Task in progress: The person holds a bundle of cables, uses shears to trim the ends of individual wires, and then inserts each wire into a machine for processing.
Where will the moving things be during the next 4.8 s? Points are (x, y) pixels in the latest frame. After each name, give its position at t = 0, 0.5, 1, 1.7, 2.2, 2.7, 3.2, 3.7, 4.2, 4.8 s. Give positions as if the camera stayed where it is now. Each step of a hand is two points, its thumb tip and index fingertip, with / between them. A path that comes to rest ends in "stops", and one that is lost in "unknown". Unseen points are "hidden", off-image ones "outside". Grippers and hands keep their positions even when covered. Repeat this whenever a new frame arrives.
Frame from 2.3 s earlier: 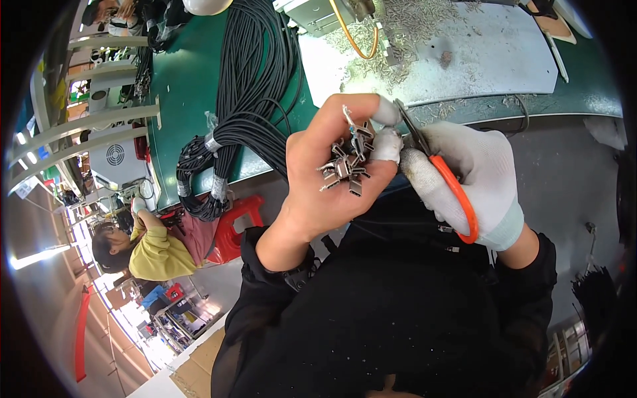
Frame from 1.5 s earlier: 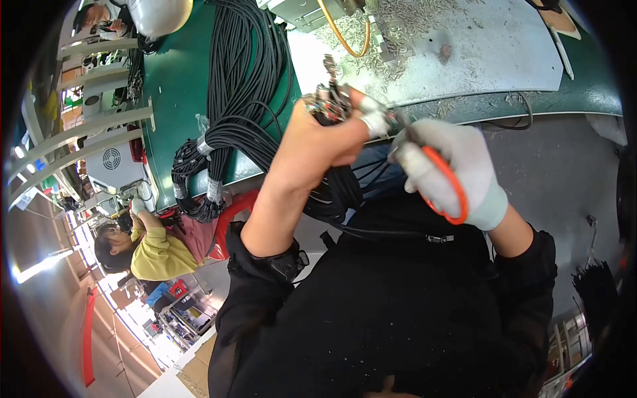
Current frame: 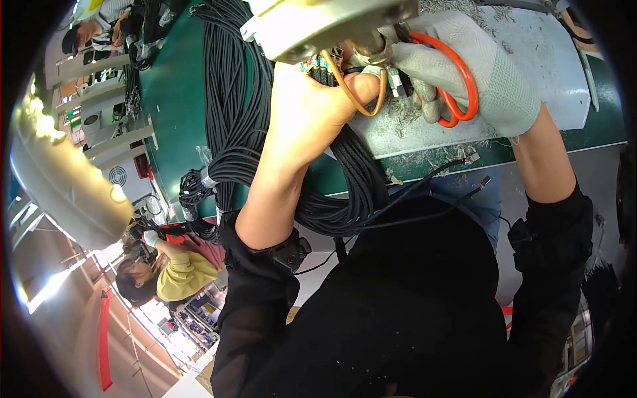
bundle of black cables with metal connectors: (348, 207) (348, 215) (264, 205) (287, 240) (286, 242) (277, 244) (277, 234) (334, 242) (354, 216) (352, 211)
orange-handled shears: (438, 55) (441, 57) (406, 204) (482, 234) (439, 249) (443, 253) (434, 245) (491, 177) (441, 53) (433, 53)
left hand: (373, 82)/(359, 70) (345, 74)/(350, 72) (327, 156)/(351, 141) (417, 232)/(418, 204) (414, 224)/(409, 200) (400, 237)/(408, 223) (409, 214)/(391, 205) (341, 132)/(338, 140) (369, 72)/(358, 80) (377, 76)/(365, 60)
right hand: (387, 53)/(399, 68) (405, 57)/(420, 80) (390, 188)/(408, 163) (458, 222)/(454, 238) (447, 219)/(453, 208) (419, 241)/(427, 230) (419, 227)/(423, 212) (465, 165)/(457, 169) (395, 52)/(416, 76) (387, 54)/(409, 78)

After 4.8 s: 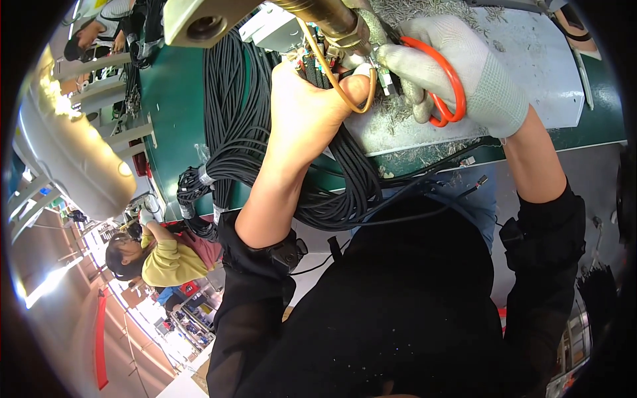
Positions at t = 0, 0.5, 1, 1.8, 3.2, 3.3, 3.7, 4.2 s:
bundle of black cables with metal connectors: (346, 209) (341, 206) (339, 215) (265, 218) (261, 225) (262, 227) (272, 212) (341, 216)
orange-handled shears: (428, 54) (430, 53) (427, 66) (457, 202) (432, 248) (424, 240) (429, 233) (432, 55)
left hand: (373, 77)/(362, 60) (372, 82)/(365, 61) (342, 79)/(344, 99) (383, 213)/(371, 193) (390, 213)/(377, 191) (395, 211)/(382, 188) (385, 190)/(378, 181) (355, 66)/(346, 77)
right hand: (382, 55)/(405, 79) (387, 55)/(394, 73) (394, 68)/(412, 89) (425, 219)/(426, 207) (409, 239)/(422, 230) (417, 220)/(426, 208) (419, 226)/(416, 216) (391, 56)/(408, 78)

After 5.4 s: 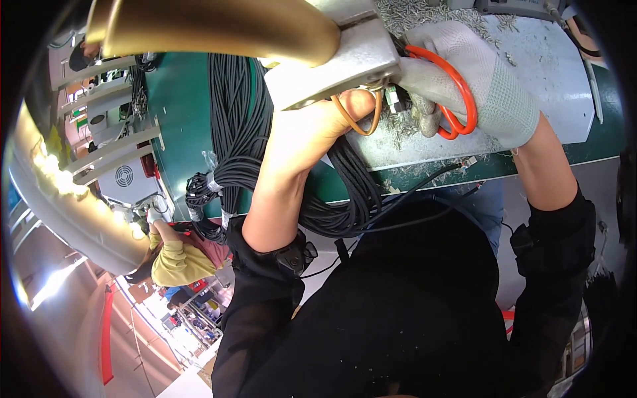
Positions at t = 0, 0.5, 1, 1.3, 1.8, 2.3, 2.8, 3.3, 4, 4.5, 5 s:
bundle of black cables with metal connectors: (348, 215) (350, 225) (271, 225) (278, 238) (273, 254) (264, 242) (270, 239) (338, 250) (344, 223) stops
orange-handled shears: (434, 64) (442, 62) (483, 192) (458, 233) (467, 227) (438, 256) (430, 239) (473, 179) (441, 69) stops
left hand: (378, 99)/(367, 77) (366, 87)/(364, 94) (373, 212)/(382, 203) (389, 246)/(402, 230) (406, 237)/(401, 216) (393, 229)/(378, 208) (401, 214)/(387, 197) (344, 124)/(345, 134) (376, 90)/(357, 93) (381, 81)/(353, 96) (366, 88)/(353, 94)
right hand: (392, 70)/(410, 88) (397, 63)/(410, 82) (454, 197)/(450, 160) (432, 238)/(437, 217) (439, 235)/(444, 222) (428, 243)/(433, 231) (429, 213)/(439, 201) (445, 175)/(445, 177) (395, 70)/(426, 103) (394, 69)/(419, 100) (391, 67)/(416, 98)

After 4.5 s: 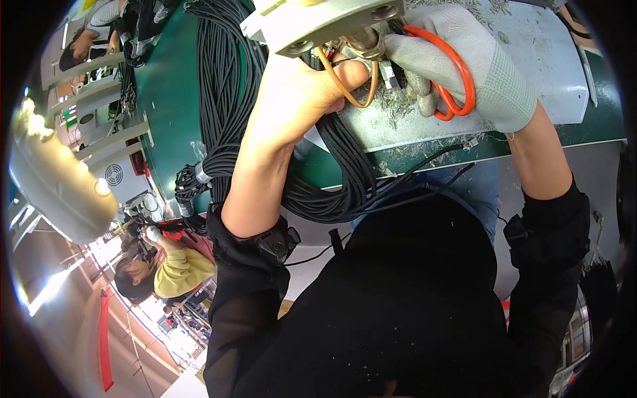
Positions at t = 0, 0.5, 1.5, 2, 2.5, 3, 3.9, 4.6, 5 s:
bundle of black cables with metal connectors: (340, 203) (340, 207) (340, 200) (339, 211) (314, 244) (314, 255) (325, 256) (272, 233) (272, 231)
orange-handled shears: (436, 44) (433, 43) (448, 40) (430, 42) (457, 233) (456, 242) (467, 200) (477, 236) (438, 245)
left hand: (376, 57)/(347, 74) (361, 65)/(346, 73) (387, 52)/(366, 62) (352, 55)/(345, 73) (353, 172)/(367, 163) (373, 210)/(385, 198) (329, 174)/(343, 158) (407, 247)/(417, 220) (401, 209)/(387, 197)
right hand: (390, 43)/(416, 75) (387, 42)/(412, 74) (395, 41)/(407, 59) (383, 40)/(408, 68) (434, 246)/(450, 243) (430, 261)/(466, 255) (454, 182)/(469, 176) (438, 240)/(437, 231) (439, 220)/(447, 208)

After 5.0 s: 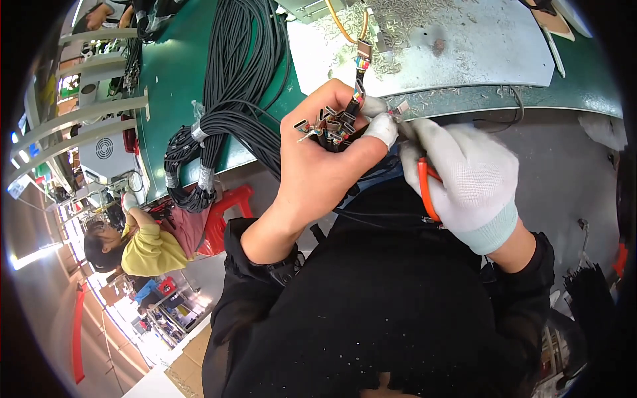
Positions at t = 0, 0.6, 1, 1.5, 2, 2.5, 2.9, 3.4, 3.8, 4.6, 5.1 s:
bundle of black cables with metal connectors: (264, 144) (263, 146) (266, 145) (331, 158) (337, 133) (339, 124) (336, 137) (331, 151) (336, 139) (336, 134) (332, 149)
orange-handled shears: (423, 169) (422, 165) (428, 160) (424, 30) (415, 11) (415, 13) (413, 13) (404, 15) (409, 14) (410, 16) (418, 49)
left hand: (385, 130)/(372, 117) (386, 131)/(370, 114) (379, 128)/(377, 110) (351, 34)/(350, 34) (364, 28)/(349, 29) (370, 27)/(350, 38) (358, 32)/(351, 31) (356, 33)/(343, 29) (364, 36)/(349, 32) (363, 37)/(349, 42) (362, 34)/(351, 33)
right hand: (422, 146)/(427, 128) (411, 143)/(415, 127) (401, 153)/(405, 148) (396, 22)/(405, 46) (378, 8)/(400, 32) (373, 9)/(382, 28) (374, 12)/(388, 30) (368, 13)/(384, 35) (371, 12)/(387, 34) (375, 15)/(392, 36) (411, 43)/(431, 39)

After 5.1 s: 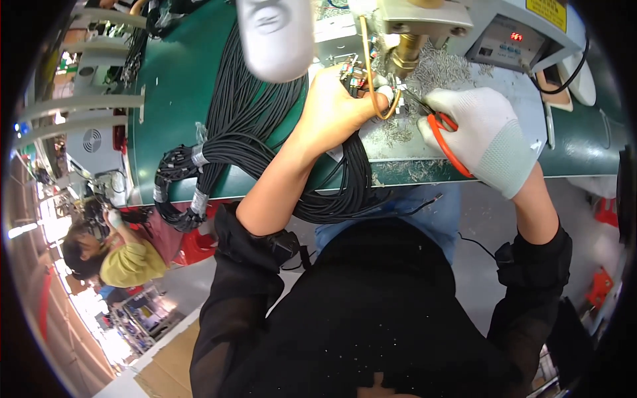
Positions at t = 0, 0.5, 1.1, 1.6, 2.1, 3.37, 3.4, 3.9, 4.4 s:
bundle of black cables with metal connectors: (338, 205) (337, 203) (339, 203) (345, 200) (356, 196) (289, 200) (288, 197) (342, 211) (351, 195)
orange-handled shears: (436, 125) (441, 115) (449, 78) (463, 82) (461, 86) (438, 177) (438, 174) (464, 119) (441, 85)
left hand: (387, 98)/(375, 92) (396, 97)/(387, 91) (401, 96)/(391, 86) (387, 66)/(380, 82) (397, 61)/(396, 69) (410, 200)/(407, 188) (411, 199)/(407, 189) (370, 97)/(366, 99) (388, 93)/(374, 93)
right hand: (432, 120)/(449, 116) (436, 108)/(453, 103) (425, 62)/(428, 72) (449, 63)/(436, 69) (452, 63)/(437, 61) (425, 164)/(427, 163) (419, 168)/(422, 165) (444, 107)/(451, 131) (411, 80)/(417, 93)

